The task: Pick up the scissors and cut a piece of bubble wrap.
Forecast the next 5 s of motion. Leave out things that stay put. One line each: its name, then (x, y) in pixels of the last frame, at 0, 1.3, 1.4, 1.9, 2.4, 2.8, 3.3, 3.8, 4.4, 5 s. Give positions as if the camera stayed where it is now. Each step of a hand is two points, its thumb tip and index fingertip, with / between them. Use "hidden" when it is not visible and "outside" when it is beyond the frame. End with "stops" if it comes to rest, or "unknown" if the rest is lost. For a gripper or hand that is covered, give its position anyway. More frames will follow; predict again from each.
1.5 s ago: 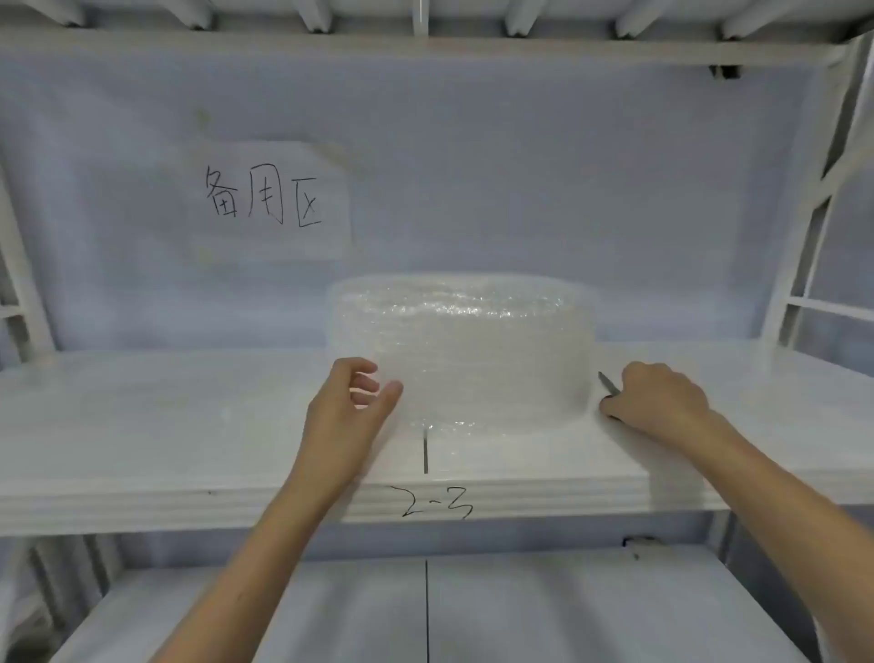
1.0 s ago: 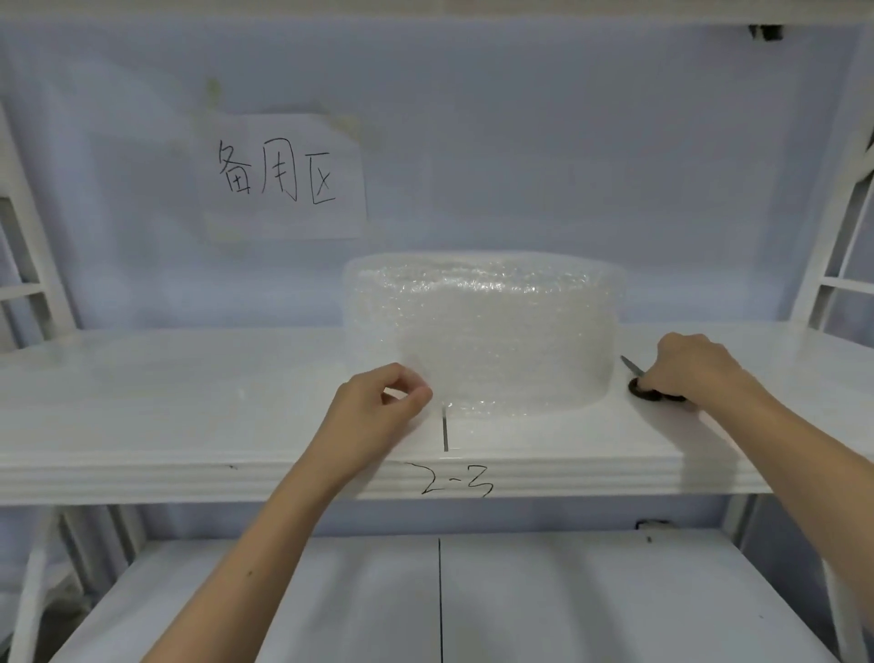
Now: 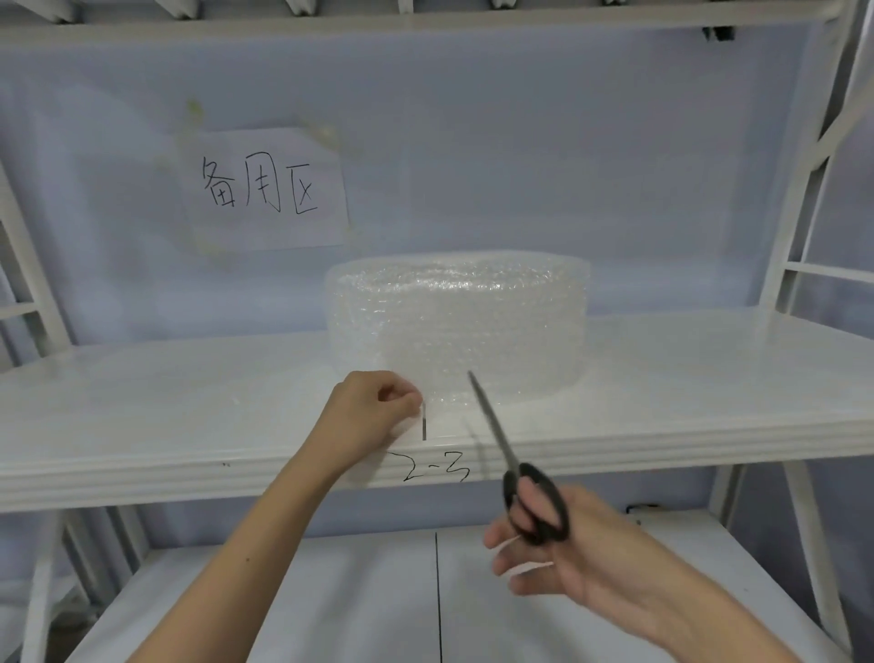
black-handled scissors: (515, 469) (436, 480) (435, 478) (434, 476) (428, 449) (431, 449) (424, 438) (421, 435) (425, 427) (424, 426)
left hand: (415, 398)/(421, 406) (404, 425)/(404, 428) (405, 425)/(405, 428) (407, 433)/(405, 438) (413, 439)/(411, 442) (402, 379)/(405, 401) (402, 382)/(409, 408) (407, 386)/(410, 412) (415, 389)/(412, 416) (397, 360)/(405, 390)
right hand: (497, 491)/(519, 535) (433, 483)/(441, 536) (429, 484)/(440, 534) (424, 485)/(438, 529) (421, 461)/(431, 513) (421, 461)/(434, 512) (413, 447)/(426, 502) (409, 444)/(421, 497) (418, 442)/(431, 487) (416, 436)/(432, 484)

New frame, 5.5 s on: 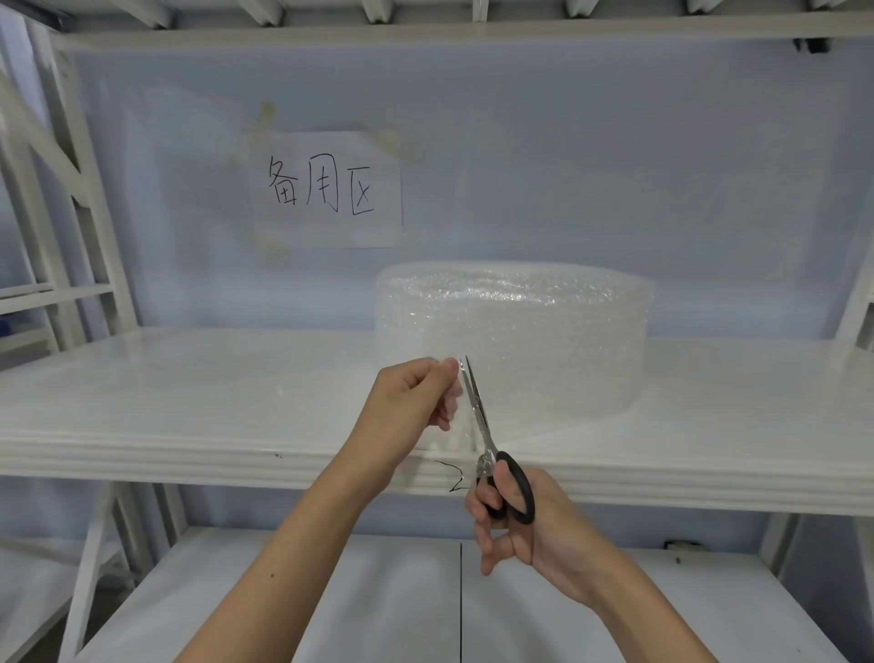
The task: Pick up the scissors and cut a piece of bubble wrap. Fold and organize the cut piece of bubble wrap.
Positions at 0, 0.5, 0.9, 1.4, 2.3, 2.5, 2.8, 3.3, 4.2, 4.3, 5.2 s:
black-handled scissors: (492, 451) (487, 427) (482, 418) (479, 402) (511, 367) (599, 348) (681, 354) (677, 387) (661, 406) stops
small clear bubble wrap piece: hidden hidden hidden (457, 412) (429, 394) (436, 383) (452, 385) (452, 384) (435, 388) (427, 386) (357, 385)
left hand: (452, 360)/(456, 399) (464, 371)/(456, 416) (465, 379)/(459, 425) (466, 381)/(469, 424) (435, 373)/(439, 417) (438, 361)/(459, 390) (454, 364)/(475, 386) (453, 365)/(475, 384) (434, 374)/(444, 381) (426, 369)/(432, 378) (333, 382)/(356, 363)
right hand: (488, 467)/(491, 516) (481, 443)/(484, 494) (468, 427)/(475, 481) (472, 401)/(472, 459) (492, 379)/(478, 424) (570, 358)/(559, 381) (644, 361)/(653, 399) (671, 398)/(694, 423) (536, 375)/(566, 409) (441, 372)/(457, 399) (368, 353)/(349, 381)

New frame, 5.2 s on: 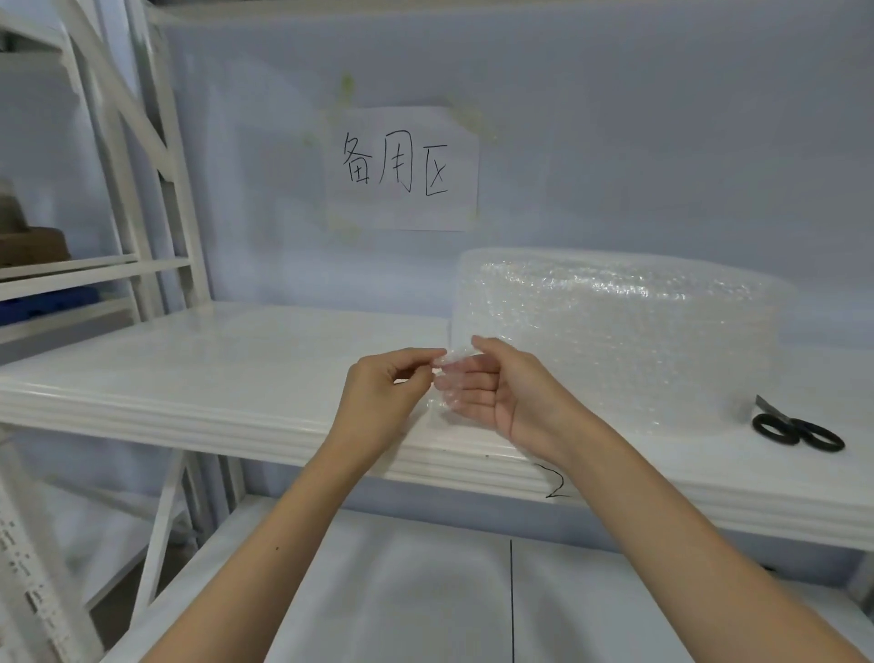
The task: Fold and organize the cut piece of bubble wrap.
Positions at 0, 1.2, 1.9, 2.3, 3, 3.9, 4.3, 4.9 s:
small clear bubble wrap piece: (448, 376) (448, 378) (443, 380) (440, 374) (436, 368) (441, 356) (423, 362) (339, 366)
left hand: (423, 370)/(448, 352) (434, 347)/(439, 337) (441, 363)/(445, 356) (439, 348)/(450, 351) (436, 340)/(444, 345) (438, 351)/(444, 357) (407, 351)/(406, 357) (336, 355)/(321, 377)
right hand: (463, 343)/(440, 371) (444, 384)/(440, 384) (442, 376)/(440, 384) (441, 382)/(437, 391) (434, 378)/(431, 389) (443, 362)/(436, 374) (444, 349)/(442, 366) (444, 366)/(432, 368)

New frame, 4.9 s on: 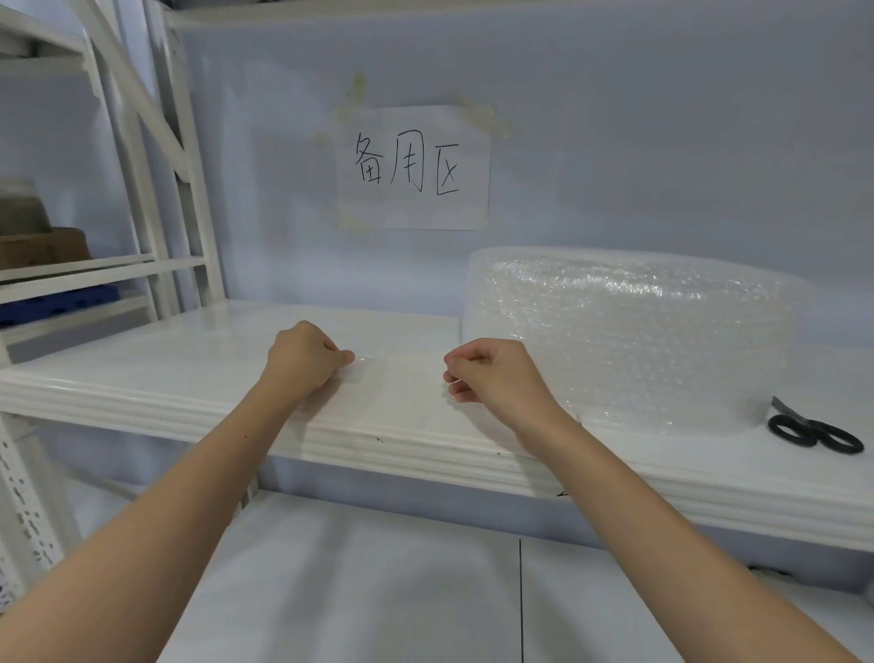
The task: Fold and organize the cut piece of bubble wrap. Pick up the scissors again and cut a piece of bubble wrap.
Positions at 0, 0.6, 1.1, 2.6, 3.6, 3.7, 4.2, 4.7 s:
black-handled scissors: (810, 428) (810, 428) (802, 418) (702, 513) (642, 532) (640, 524) (634, 505) (636, 500)
left hand: (349, 353)/(334, 374) (435, 336)/(433, 353) (595, 377)/(572, 378) (605, 415)/(604, 419) (600, 436)/(589, 435) (599, 439)/(587, 444) (594, 437)/(585, 441) (593, 433)/(585, 440)
right hand: (456, 364)/(444, 366) (668, 372)/(691, 439) (809, 414)/(846, 434) (660, 553)/(661, 567) (632, 537)/(635, 600) (629, 530)/(636, 591) (625, 513)/(631, 571) (631, 507)/(642, 562)

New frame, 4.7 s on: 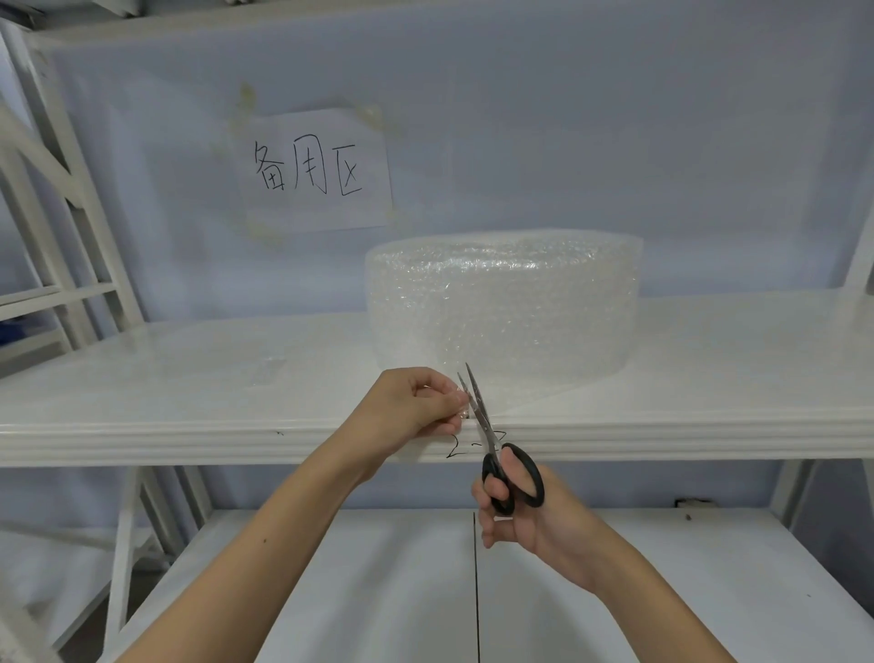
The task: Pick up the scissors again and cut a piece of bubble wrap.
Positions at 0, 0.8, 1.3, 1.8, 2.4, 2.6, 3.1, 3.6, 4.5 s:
black-handled scissors: (493, 447) (488, 437) (487, 426) (482, 429) (488, 424) (490, 427) (489, 413) (489, 414) (488, 406)
left hand: (465, 396)/(461, 403) (467, 404)/(464, 409) (474, 376)/(467, 395) (457, 360)/(459, 390) (462, 355)/(467, 385) (463, 355)/(467, 387) (464, 357)/(470, 390) (465, 360)/(466, 397) (471, 361)/(470, 400)
right hand: (489, 453)/(502, 498) (479, 446)/(499, 489) (477, 431)/(492, 486) (474, 434)/(485, 490) (479, 431)/(497, 477) (480, 432)/(498, 483) (485, 415)/(495, 466) (485, 414)/(498, 465) (477, 413)/(498, 461)

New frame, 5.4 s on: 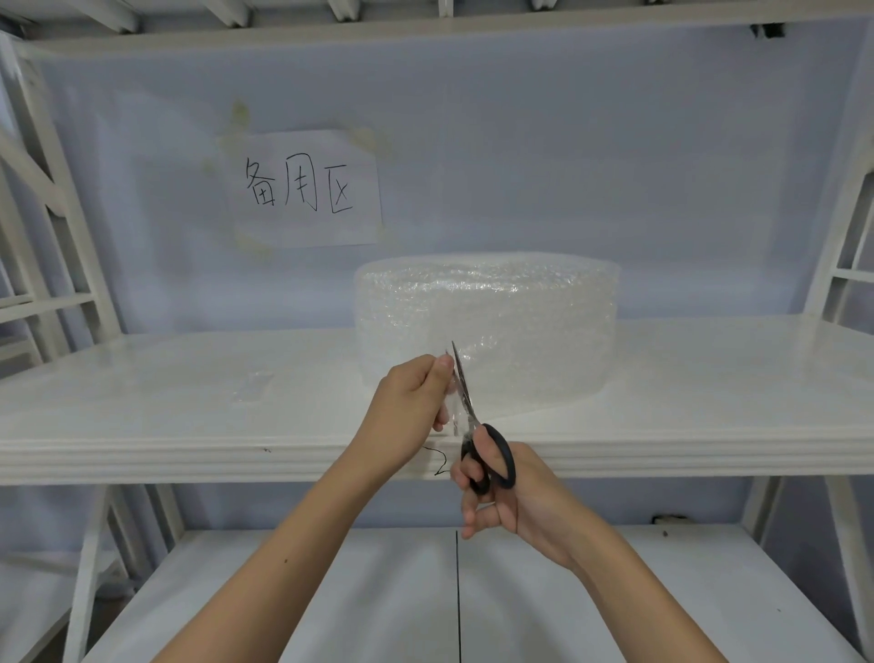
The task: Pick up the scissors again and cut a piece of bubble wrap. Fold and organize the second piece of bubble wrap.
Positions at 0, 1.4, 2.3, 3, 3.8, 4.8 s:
black-handled scissors: (474, 424) (472, 396) (469, 378) (463, 365) (602, 337) (627, 400)
clear bubble wrap strip: hidden (450, 390) (460, 416) (462, 411) (468, 409) (458, 415)
left hand: (445, 353)/(449, 398) (435, 314)/(445, 376) (448, 341)/(441, 379) (448, 354)/(447, 390) (458, 362)/(455, 402) (426, 343)/(449, 360)
right hand: (469, 429)/(476, 479) (464, 405)/(474, 453) (465, 379)/(471, 435) (456, 366)/(468, 413) (577, 344)/(584, 389) (444, 407)/(437, 415)

